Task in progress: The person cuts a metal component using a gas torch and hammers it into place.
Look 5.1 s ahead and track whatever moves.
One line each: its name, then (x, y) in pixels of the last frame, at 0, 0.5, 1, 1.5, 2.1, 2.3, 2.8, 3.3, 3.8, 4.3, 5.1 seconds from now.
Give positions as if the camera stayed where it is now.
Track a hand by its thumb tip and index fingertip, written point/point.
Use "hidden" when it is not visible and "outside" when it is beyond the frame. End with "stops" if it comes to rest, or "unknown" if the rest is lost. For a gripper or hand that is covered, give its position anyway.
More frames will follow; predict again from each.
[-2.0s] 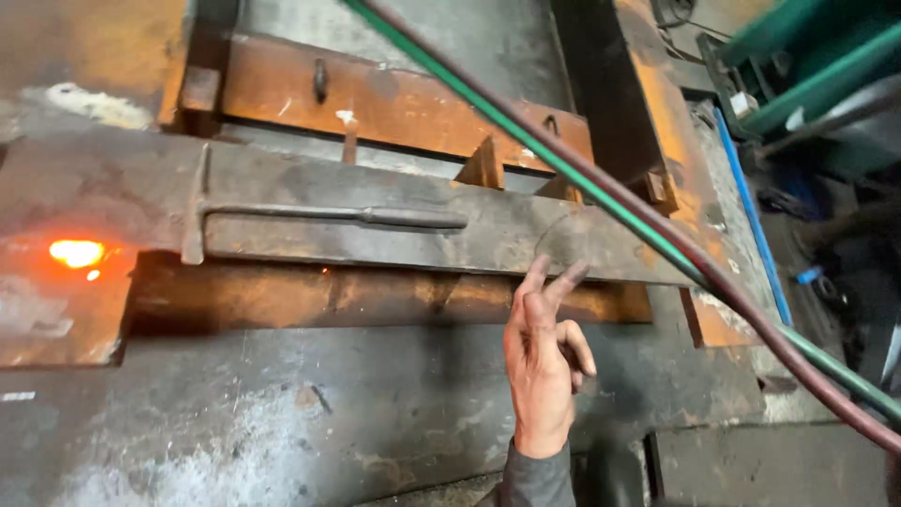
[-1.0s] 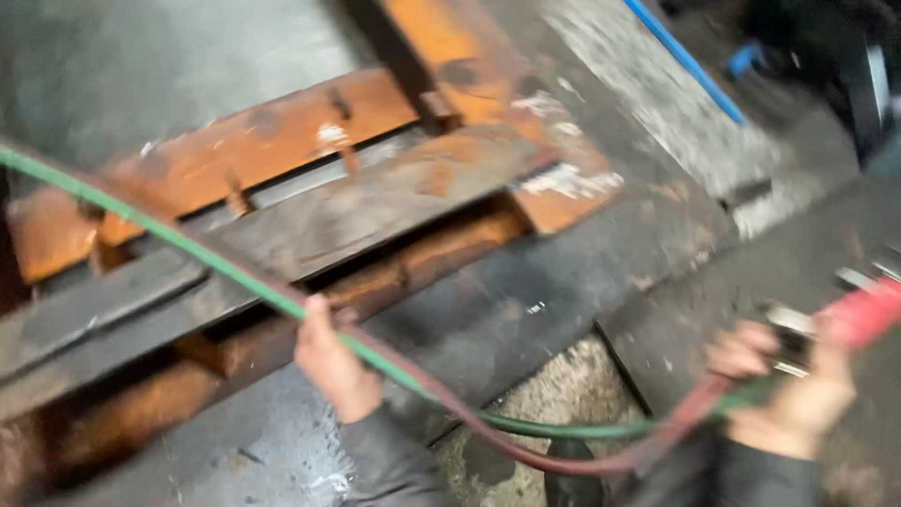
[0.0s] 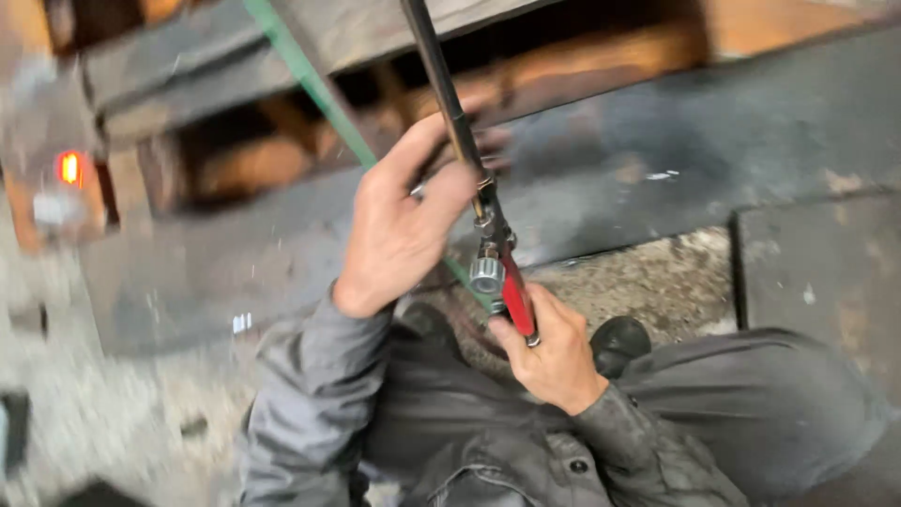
gas cutting torch with red handle: (487, 214) (454, 230) (306, 131) (211, 109) (236, 229) (190, 147) (352, 164) (349, 159) (351, 142) (353, 141) (373, 138)
steel chipping hammer: (197, 63) (197, 63) (197, 63) (199, 73) (298, 100) (518, 98) (730, 129) (752, 111) (758, 122) (763, 116) (709, 133)
red and green twin gas hose: (331, 106) (393, 90) (214, 69) outside outside outside outside outside outside outside outside
left hand: (469, 154)/(470, 93) (292, 122)/(361, 173) (302, 120)/(334, 165) (216, 100)/(255, 164) (213, 123)/(262, 176) (237, 138)/(269, 188) (409, 177)/(416, 220) (403, 162)/(412, 207) (407, 152)/(415, 199) (409, 153)/(416, 198) (423, 147)/(428, 190)
right hand: (494, 318)/(505, 280) (539, 206)/(525, 191) (511, 117)/(505, 97) (203, 95)/(162, 45) (348, 155)/(354, 142) (519, 159)/(518, 152) (724, 162)/(717, 161) (751, 133)/(738, 130) (750, 141)/(735, 139) (751, 138)/(733, 140) (688, 159)/(667, 171)

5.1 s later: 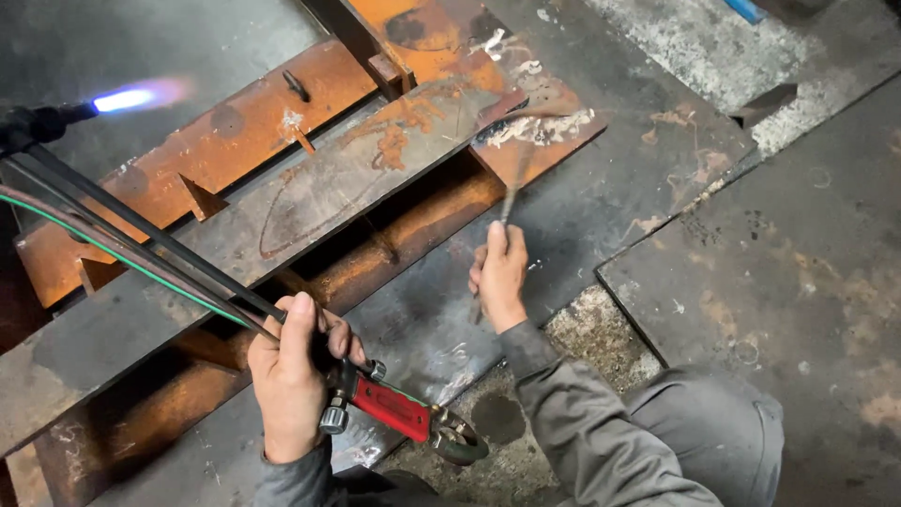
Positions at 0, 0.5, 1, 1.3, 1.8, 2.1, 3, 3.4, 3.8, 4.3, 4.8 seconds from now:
gas cutting torch with red handle: (260, 310) (268, 305) (276, 294) (282, 289) (294, 292) (295, 302) (293, 318) (294, 315) (335, 291) (531, 276) (565, 267)
steel chipping hammer: (507, 206) (491, 222) (491, 224) (482, 227) (465, 226) (489, 205) (392, 201) (383, 185) (325, 164) (294, 148) (294, 148)
red and green twin gas hose: (113, 251) (127, 264) (125, 260) (121, 263) (121, 272) (110, 259) (35, 304) outside (73, 313) (291, 299) (367, 245)
left hand: (299, 300)/(316, 326) (307, 297)/(321, 324) (318, 292)/(332, 316) (326, 289)/(337, 316) (337, 288)/(347, 316) (332, 295)/(344, 322) (331, 309)/(348, 333) (326, 305)/(343, 327) (357, 281)/(371, 310) (531, 270)/(515, 266) (397, 226)/(380, 223)
right hand: (494, 228)/(490, 240) (483, 244)/(477, 257) (480, 245)/(475, 256) (473, 244)/(468, 259) (469, 241)/(466, 256) (500, 220)/(489, 232) (375, 219)/(387, 212) (351, 232)/(361, 223) (428, 356)/(412, 358) (492, 395)/(485, 384) (532, 365)/(510, 362)

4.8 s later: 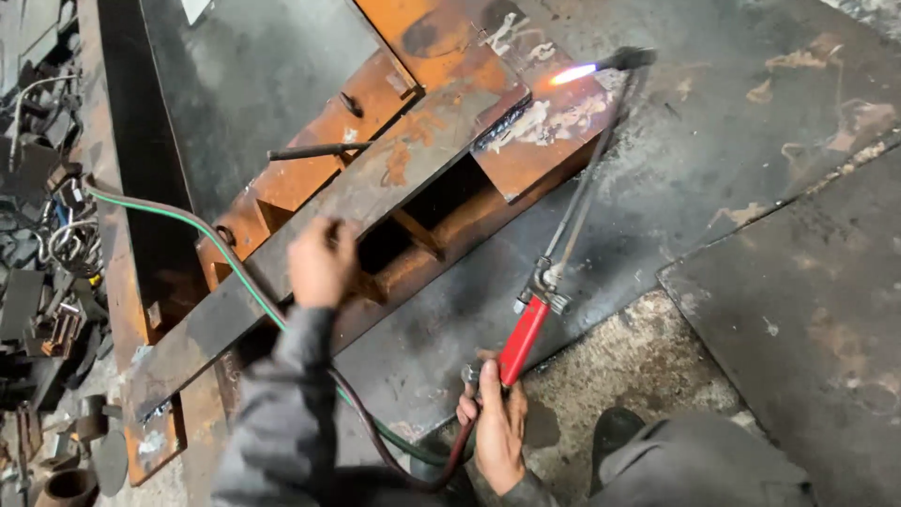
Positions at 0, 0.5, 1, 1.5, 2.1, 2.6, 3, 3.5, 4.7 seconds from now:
gas cutting torch with red handle: (558, 253) (565, 255) (550, 248) (518, 264) (509, 250) (505, 259) stops
steel chipping hammer: (335, 148) (318, 151) (269, 156) (301, 249) (275, 258) stops
red and green twin gas hose: (237, 268) (178, 203) (170, 228) (196, 263) (182, 309) stops
left hand: (353, 227)/(342, 225) (293, 162)/(280, 149) (254, 199)/(238, 208) (302, 303)/(278, 306) (521, 322)/(513, 291) stops
right hand: (495, 369)/(481, 361) (495, 355)/(479, 345) (485, 353)/(466, 350) (465, 362)/(446, 368) (462, 373)/(461, 356) (457, 374)/(452, 360) (458, 372)/(450, 358) (458, 374)/(451, 354) (457, 376)/(459, 357)

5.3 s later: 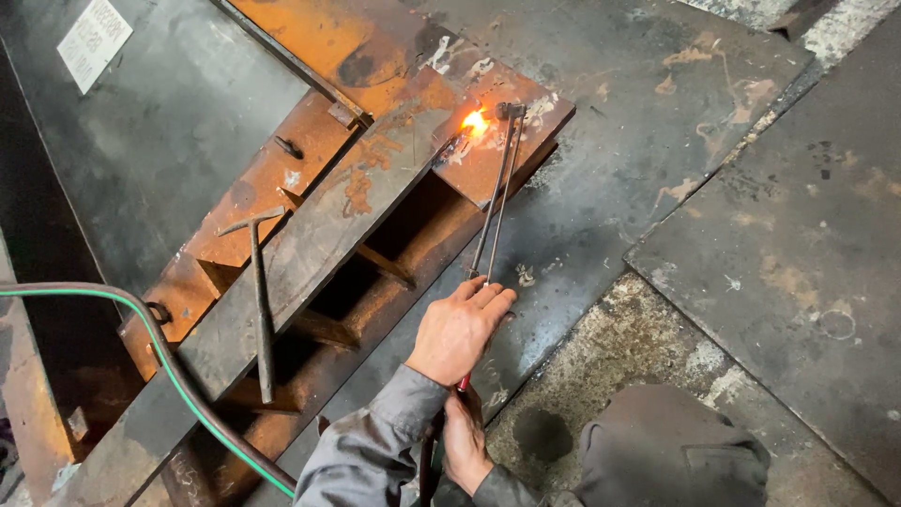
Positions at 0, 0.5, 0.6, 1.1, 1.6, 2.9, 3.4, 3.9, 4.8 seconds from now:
left hand: (509, 319)/(508, 295) (507, 320)/(508, 294) (507, 319)/(508, 294) (508, 319)/(509, 294) (507, 317)/(508, 293) (493, 315)/(504, 292) (490, 316)/(503, 292) stops
right hand: (453, 390)/(450, 373) (451, 391)/(443, 372) (451, 390)/(441, 372) (449, 384)/(436, 372) (450, 385)/(436, 374) (447, 387)/(433, 377) (444, 387)/(430, 378) (441, 387)/(424, 381) (440, 386)/(422, 377)

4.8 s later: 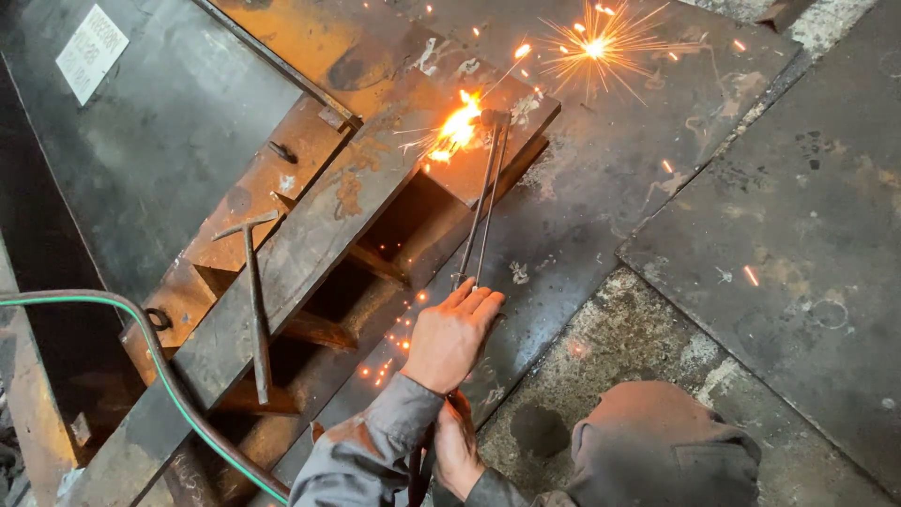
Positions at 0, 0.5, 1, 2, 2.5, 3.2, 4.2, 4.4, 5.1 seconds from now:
right hand: (439, 388)/(420, 380) (438, 391)/(422, 381) (438, 388)/(420, 381) (434, 391)/(417, 381) (433, 391)/(414, 382) (432, 389)/(416, 380) (428, 391)/(413, 387) (428, 397)/(412, 391) (428, 400)/(410, 395)

